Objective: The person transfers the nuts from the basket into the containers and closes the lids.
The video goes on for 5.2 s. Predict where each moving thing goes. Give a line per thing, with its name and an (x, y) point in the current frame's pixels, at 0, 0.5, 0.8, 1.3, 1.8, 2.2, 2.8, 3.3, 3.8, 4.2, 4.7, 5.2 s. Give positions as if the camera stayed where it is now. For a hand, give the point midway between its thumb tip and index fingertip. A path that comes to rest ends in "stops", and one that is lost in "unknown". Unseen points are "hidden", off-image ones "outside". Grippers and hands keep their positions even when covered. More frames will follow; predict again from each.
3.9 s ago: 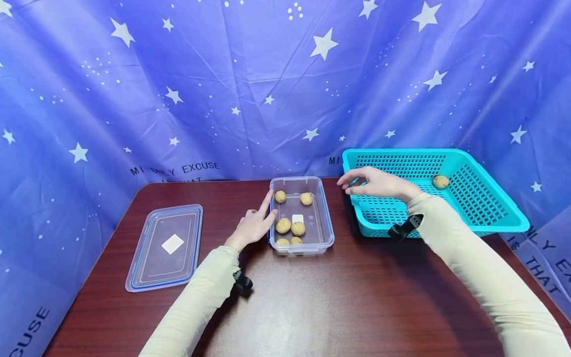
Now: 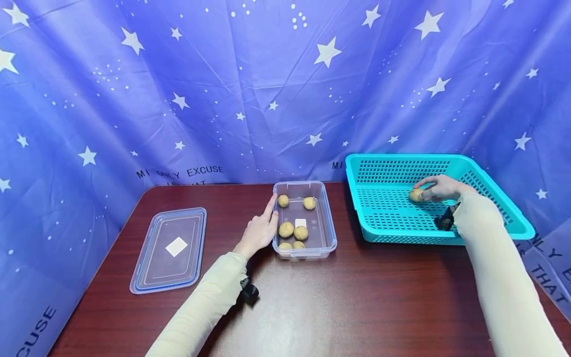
walnut: (417, 195) (406, 185) (399, 181) (390, 177) (366, 179) (344, 192) (324, 211) (315, 226) stops
left hand: (280, 203) (280, 203) (281, 203) (281, 202) (281, 203) (281, 203) (281, 203) (277, 203) (243, 202) (209, 201) (174, 211) (141, 227)
right hand: (423, 193) (412, 183) (405, 179) (396, 173) (373, 178) (350, 190) (328, 209) (317, 208) (287, 221) (258, 229) (233, 234) (218, 237)

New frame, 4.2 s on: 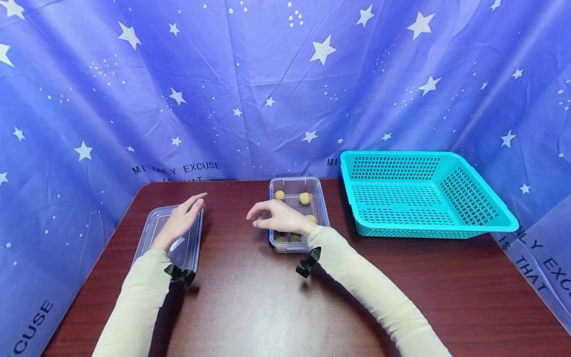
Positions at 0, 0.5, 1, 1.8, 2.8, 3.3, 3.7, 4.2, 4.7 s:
clear plastic lid: (168, 245) (168, 245) (168, 245) (180, 235) (206, 215) (227, 208) (247, 206) (265, 200) (282, 186)
left hand: (206, 197) (171, 207) (138, 222) (152, 223) (182, 213) (200, 208) (220, 204) (237, 198) (251, 187)
right hand: (255, 223) (230, 229) (215, 232) (209, 228) (237, 207) (257, 196) (279, 195) (297, 192) (314, 178)

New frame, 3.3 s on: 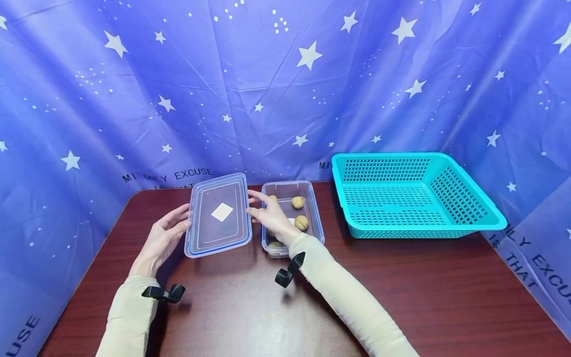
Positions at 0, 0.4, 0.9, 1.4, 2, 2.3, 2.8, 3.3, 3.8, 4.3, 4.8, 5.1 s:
walnut: (302, 223) (302, 223) (302, 223) (302, 223) (302, 223) (302, 223) (302, 223) (302, 223) (302, 223) (294, 218) (288, 216) (288, 216)
clear plastic lid: (219, 214) (239, 211) (257, 205) (274, 190) (280, 168) (281, 186) (289, 207) (291, 214) (291, 214) (283, 210) (277, 207) (277, 208)
clear plastic container with blue latches: (292, 218) (292, 218) (292, 218) (292, 218) (292, 218) (292, 218) (292, 218) (292, 218) (292, 218) (282, 216) (277, 214) (277, 215)
left hand: (192, 215) (211, 210) (228, 204) (242, 192) (244, 177) (250, 182) (267, 207) (275, 221) (277, 220) (268, 212) (258, 206) (257, 206)
right hand: (249, 201) (271, 199) (289, 196) (305, 182) (320, 171) (322, 179) (317, 200) (316, 211) (317, 211) (308, 207) (302, 205) (303, 205)

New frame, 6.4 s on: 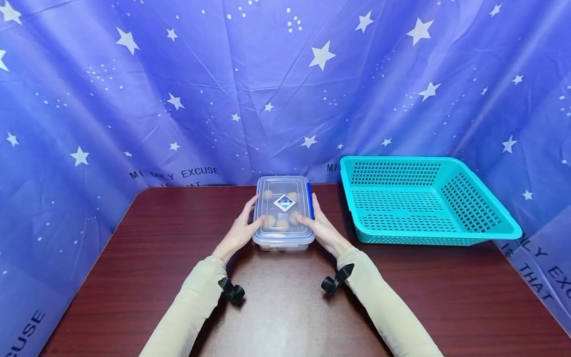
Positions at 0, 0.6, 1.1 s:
left hand: (265, 207) (257, 208) (252, 204)

